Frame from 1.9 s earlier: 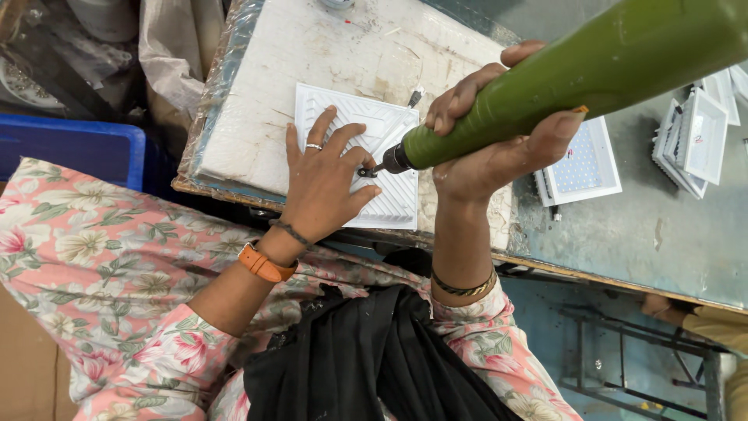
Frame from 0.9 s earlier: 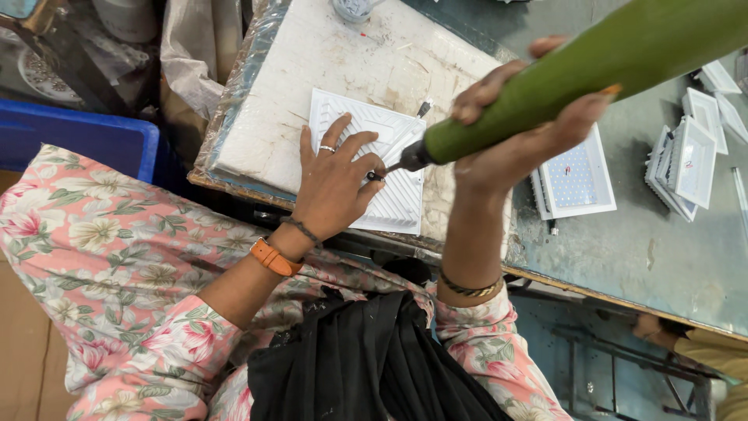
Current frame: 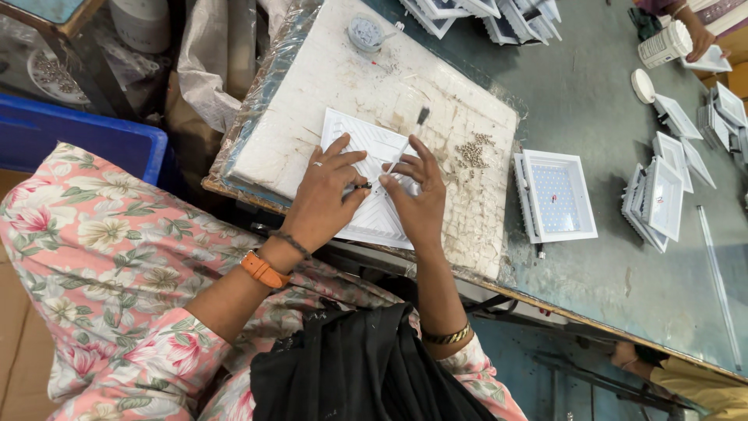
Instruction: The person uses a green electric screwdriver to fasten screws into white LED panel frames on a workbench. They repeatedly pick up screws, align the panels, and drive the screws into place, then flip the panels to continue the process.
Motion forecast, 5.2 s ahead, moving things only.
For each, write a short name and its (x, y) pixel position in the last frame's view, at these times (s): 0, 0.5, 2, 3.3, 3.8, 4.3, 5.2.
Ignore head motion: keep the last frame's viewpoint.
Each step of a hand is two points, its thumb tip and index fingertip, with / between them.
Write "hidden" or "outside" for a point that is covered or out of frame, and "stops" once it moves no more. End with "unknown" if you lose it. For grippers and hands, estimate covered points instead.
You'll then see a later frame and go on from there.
green electric screwdriver: hidden hidden hidden hidden (576, 12) (573, 47) (563, 146)
white square LED panel: (369, 179) (364, 173) (367, 171) (374, 184) (386, 193) (382, 185) (371, 179)
small black cable clip: (362, 185) (359, 181) (358, 179) (393, 196) (403, 199) (398, 191) (385, 190)
left hand: (364, 193)/(360, 190) (363, 191)/(359, 187) (363, 189)/(360, 183) (376, 205)/(379, 205) (387, 207)/(386, 207) (386, 199)/(379, 199) (372, 198)/(374, 193)
right hand: (383, 177)/(414, 137) (384, 166)/(413, 132) (383, 169)/(388, 147) (375, 246)/(376, 229) (700, 32)/(690, 28) unknown

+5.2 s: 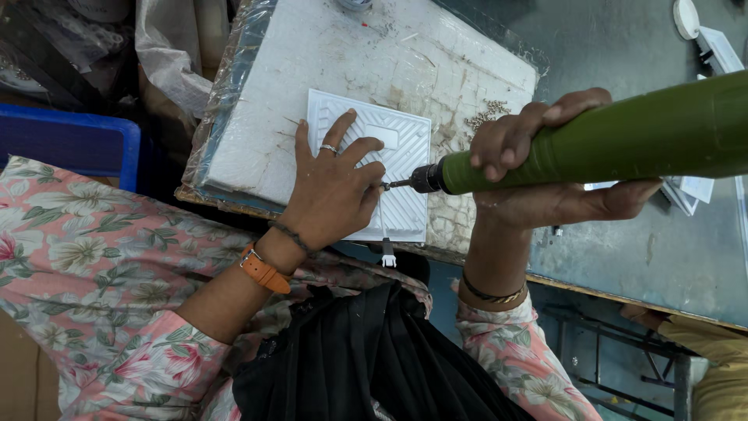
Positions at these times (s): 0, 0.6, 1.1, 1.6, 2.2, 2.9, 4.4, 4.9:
green electric screwdriver: (596, 143) (587, 151) (580, 145) (620, 124) (583, 127) (527, 105) (624, 125) (692, 71)
white square LED panel: (369, 167) (369, 161) (369, 168) (378, 171) (369, 152) (375, 169) outside outside
left hand: (372, 189)/(373, 183) (374, 188)/(374, 183) (377, 193)/(372, 186) (390, 237)/(379, 177) (385, 231)/(374, 174) (384, 239)/(370, 180) outside (406, 143)/(375, 156)
right hand: (658, 195)/(561, 128) (649, 204)/(537, 147) (622, 185)/(516, 137) (670, 180)/(563, 115) (631, 179)/(534, 107) (572, 129)/(484, 107) (667, 94)/(641, 92) (707, 58)/(693, 60)

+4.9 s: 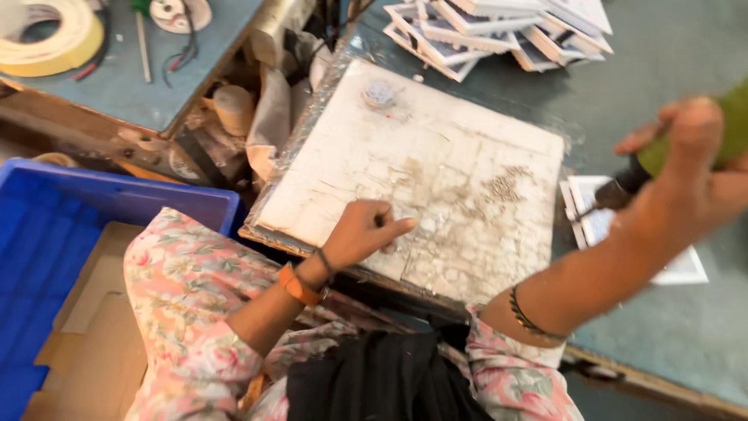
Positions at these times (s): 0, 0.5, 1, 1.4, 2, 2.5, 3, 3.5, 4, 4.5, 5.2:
green electric screwdriver: (707, 134) hidden hidden hidden (592, 79) stops
white square LED panel: (631, 228) (621, 225) (556, 216) (412, 246) (410, 246) (410, 247) (403, 248) (402, 246) (403, 246) (406, 246) (409, 243)
left hand: (410, 222)/(384, 234) (408, 235)/(380, 248) (361, 211)/(361, 226) (391, 317)/(390, 261) (392, 328)/(389, 260) (395, 322)/(390, 261) (391, 322)/(388, 263) (394, 309)/(387, 262) (385, 297)/(385, 263) (381, 286)/(385, 265) (388, 294)/(388, 263)
right hand: (683, 122)/(684, 124) (572, 255)/(591, 245) (561, 290)/(558, 274) (418, 317)/(425, 291) (406, 290)/(422, 253) stops

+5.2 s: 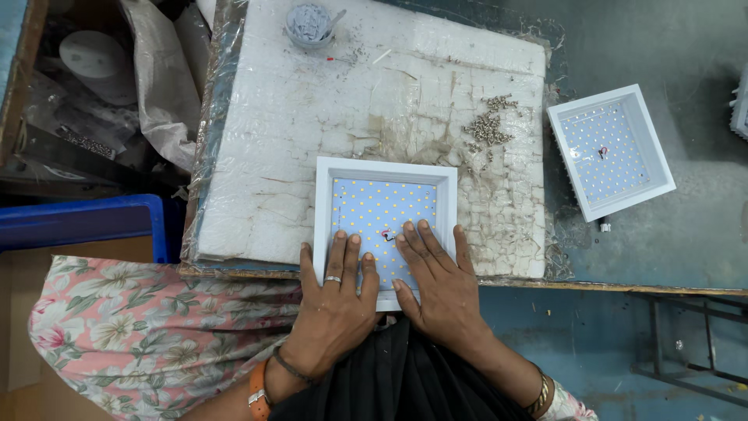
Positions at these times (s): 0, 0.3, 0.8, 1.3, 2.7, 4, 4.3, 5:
green electric screwdriver: (715, 7) (715, 7) (715, 7) (715, 7) (715, 7) hidden (661, 96) (742, 184)
white square LED panel: (386, 234) (384, 234) (387, 241) (389, 249) (401, 255) stops
small metal screw: hidden hidden hidden hidden hidden (398, 209) (398, 209) (420, 204)
left hand: (375, 293)/(365, 257) (375, 292)/(364, 256) (374, 295)/(362, 256) (378, 300)/(362, 257) (475, 144)/(472, 148) (411, 142)/(412, 141) (467, 102)/(478, 79) (393, 185)/(387, 185)
right hand: (396, 281)/(402, 237) (396, 281)/(402, 237) (394, 281)/(400, 237) (393, 282)/(401, 239) (530, 235)/(527, 226) unknown

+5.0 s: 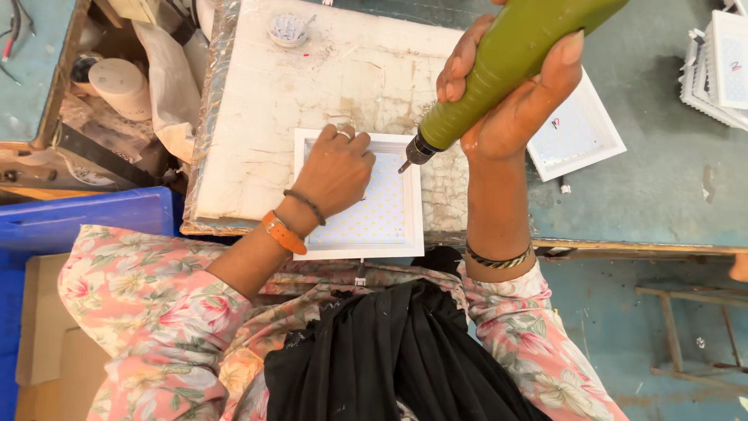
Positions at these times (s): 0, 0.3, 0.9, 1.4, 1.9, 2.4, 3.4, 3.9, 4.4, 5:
green electric screwdriver: (514, 53) (525, 58) (543, 78) (487, 68) (468, 65) (475, 72) (517, 73) (505, 113) (498, 135) (481, 116)
small metal screw: (382, 173) (389, 170) (390, 179) (395, 158) hidden hidden hidden hidden hidden hidden
left hand: (363, 165)/(358, 167) (386, 174)/(382, 170) (390, 191)/(381, 183) (391, 186)/(390, 164) (392, 188)/(391, 165) (392, 188)/(394, 159) (357, 155)/(351, 159) (331, 243)/(316, 242) (332, 253)/(322, 248) (327, 268)/(317, 239)
right hand: (586, 53)/(491, 49) (594, 66)/(503, 23) (603, 101)/(507, 50) (511, 88)/(465, 33) (480, 77)/(447, 35) (484, 92)/(451, 43) (571, 90)/(471, 71) (552, 157)/(444, 86) (506, 172)/(400, 117) (409, 203)/(348, 135)

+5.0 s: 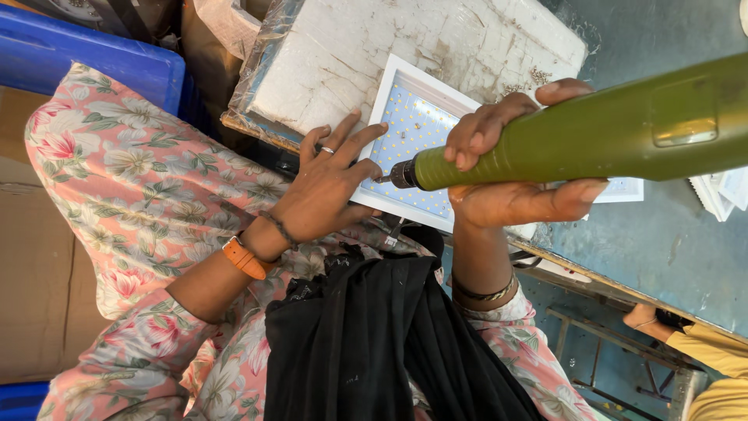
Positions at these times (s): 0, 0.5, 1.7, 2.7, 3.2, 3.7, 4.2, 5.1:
green electric screwdriver: (584, 134) (557, 132) (733, 53) (671, 11) outside outside (730, 66) (672, 201)
white square LED panel: (423, 146) (421, 145) (429, 161) (429, 161) (423, 158) (427, 158) (450, 148) (450, 148)
small metal screw: (402, 136) (402, 136) (403, 116) (407, 109) (398, 98) stops
small metal screw: (417, 125) (417, 125) (417, 125) (417, 125) (417, 125) (417, 125) (423, 138) (446, 215)
left hand: (370, 216)/(375, 183) (372, 208)/(372, 180) (416, 125)/(404, 118) (409, 126)/(402, 113) (400, 134)/(400, 102) (399, 136)/(401, 100) (418, 135)/(404, 143) (447, 224)/(438, 217)
right hand: (610, 201)/(544, 99) (570, 201)/(505, 99) outside/(691, 15) (688, 64)/outside (613, 15)/outside (607, 19)/outside outside/(743, 19) outside/(699, 162)

